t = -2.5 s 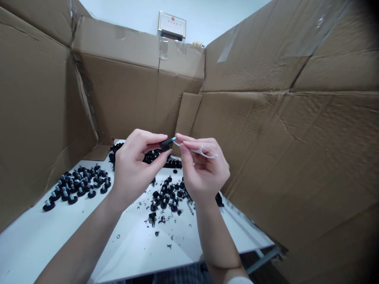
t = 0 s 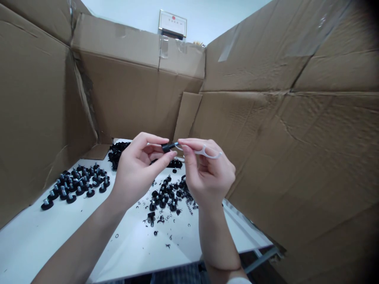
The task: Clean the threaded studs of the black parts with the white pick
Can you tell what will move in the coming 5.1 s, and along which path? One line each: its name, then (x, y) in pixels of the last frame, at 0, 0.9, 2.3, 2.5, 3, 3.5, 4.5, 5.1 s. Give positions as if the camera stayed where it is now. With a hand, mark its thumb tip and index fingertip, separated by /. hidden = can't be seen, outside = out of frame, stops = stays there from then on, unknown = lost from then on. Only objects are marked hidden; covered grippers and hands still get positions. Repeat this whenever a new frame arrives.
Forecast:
white floss pick: (197, 151) (198, 147) (198, 146) (197, 146) (202, 140) (194, 149) stops
black knob with threaded stud: (169, 147) (170, 149) (171, 155) (171, 155) (170, 153) (168, 144) (164, 142) (165, 141)
left hand: (174, 153)/(168, 144) (171, 155)/(174, 148) (167, 159)/(174, 155) (168, 159)/(175, 155) (170, 157)/(172, 148) (171, 148)/(163, 142) stops
right hand: (186, 149)/(181, 147) (185, 146)/(181, 145) (187, 143)/(186, 147) (186, 142)/(184, 146) (193, 138)/(182, 138) (171, 145)/(173, 151) (184, 149)/(178, 146) (183, 150)/(178, 145)

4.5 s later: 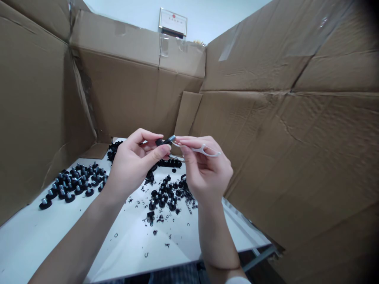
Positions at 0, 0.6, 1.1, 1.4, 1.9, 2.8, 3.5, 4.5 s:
white floss pick: (195, 150) (196, 150) (194, 149) (199, 151) (194, 149) (207, 141) (181, 143) (222, 135)
black knob with threaded stud: (165, 141) (165, 141) (167, 144) (169, 146) (171, 153) (168, 146) (165, 139) (136, 135)
left hand: (170, 145)/(161, 141) (171, 147)/(163, 141) (173, 151)/(166, 144) (172, 151)/(168, 143) (174, 158)/(175, 149) (168, 150)/(164, 141) (167, 140)/(160, 138) (136, 131)/(134, 129)
right hand: (184, 148)/(179, 145) (183, 149)/(179, 145) (183, 147)/(178, 143) (188, 147)/(179, 136) (177, 147)/(179, 150) (194, 135)/(194, 135) (169, 138)/(168, 144) (210, 128)/(208, 135)

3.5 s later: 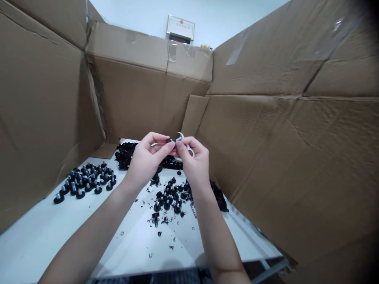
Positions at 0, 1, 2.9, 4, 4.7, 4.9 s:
white floss pick: (187, 146) (229, 140) (264, 145) (232, 147) (225, 146) (225, 145)
black knob with threaded stud: (172, 142) (144, 137) (118, 125) (81, 156) hidden hidden
left hand: (173, 143)/(167, 141) (144, 133)/(142, 132) (121, 124)/(115, 124) (90, 158)/(89, 156) (158, 200)/(162, 196) (156, 191)/(156, 187)
right hand: (175, 141)/(174, 147) (217, 132)/(214, 139) (252, 135)/(246, 139) (223, 139)/(223, 145) (218, 137)/(215, 144) (215, 138)/(212, 145)

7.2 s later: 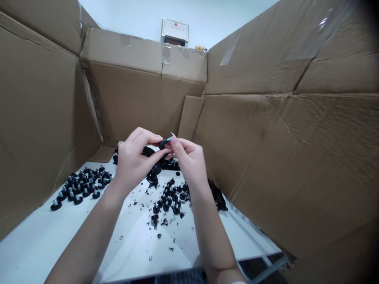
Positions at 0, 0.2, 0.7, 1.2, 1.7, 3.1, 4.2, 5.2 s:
white floss pick: (173, 136) (174, 136) (187, 136) (180, 137) (196, 142) (198, 146) (194, 147) (198, 150)
black knob with threaded stud: (164, 143) (167, 145) (162, 138) (168, 143) (162, 163) (165, 142) (171, 147) (171, 150)
left hand: (165, 148)/(161, 144) (167, 148)/(164, 146) (160, 135)/(157, 139) (169, 148)/(165, 145) (160, 166)/(155, 157) (161, 133)/(165, 144) (171, 139)/(165, 152) (170, 141)/(165, 153)
right hand: (169, 138)/(164, 145) (168, 140)/(166, 143) (175, 137)/(179, 148) (171, 140)/(170, 148) (187, 140)/(188, 148) (186, 142)/(181, 136) (185, 144)/(178, 144) (187, 149)/(182, 139)

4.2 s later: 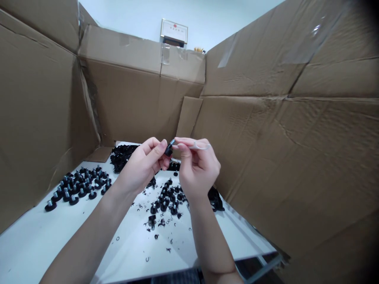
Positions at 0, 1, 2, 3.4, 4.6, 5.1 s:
white floss pick: (192, 148) (196, 150) (189, 150) (202, 142) (249, 147) (223, 141)
black knob with threaded stud: (169, 148) (169, 150) (172, 154) (164, 144) (134, 136) (154, 150)
left hand: (170, 140)/(163, 152) (168, 141)/(163, 154) (176, 153)/(168, 155) (163, 138)/(167, 145) (134, 141)/(130, 131) (155, 142)/(155, 150)
right hand: (183, 144)/(176, 144) (185, 150)/(180, 140) (183, 152)/(180, 153) (179, 143)/(192, 144) (229, 131)/(241, 145) (204, 134)/(212, 143)

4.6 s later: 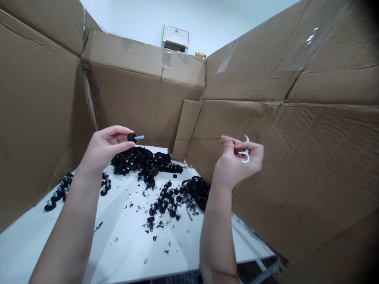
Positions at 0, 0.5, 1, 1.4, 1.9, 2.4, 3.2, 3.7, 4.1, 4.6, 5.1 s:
white floss pick: (246, 150) (221, 144) (189, 149) (190, 151) (195, 151) (188, 147) (215, 146) (219, 149) (214, 147) (208, 147) (196, 152)
black knob with threaded stud: (134, 138) (154, 152) (166, 150) (166, 149) (167, 152) (169, 146) (134, 128) (130, 143) hidden hidden hidden
black knob with threaded stud: hidden hidden hidden hidden hidden hidden hidden hidden hidden (159, 197) (159, 169)
left hand: (134, 143)/(131, 133) (155, 144)/(155, 152) (163, 139)/(168, 148) (162, 140)/(168, 148) (164, 143)/(169, 152) (165, 142)/(167, 142) (127, 125)/(134, 121) (128, 142)/(129, 139) (99, 158)/(97, 153) (161, 202)/(160, 199) (163, 168)/(159, 172)
right hand: (227, 135)/(239, 149) (203, 137)/(210, 146) (169, 153)/(184, 151) (169, 149)/(180, 154) (174, 151)/(184, 154) (175, 148)/(179, 146) (206, 143)/(207, 145) (211, 146)/(212, 147) (206, 142)/(207, 146) (200, 142)/(201, 145) (182, 151)/(184, 150)

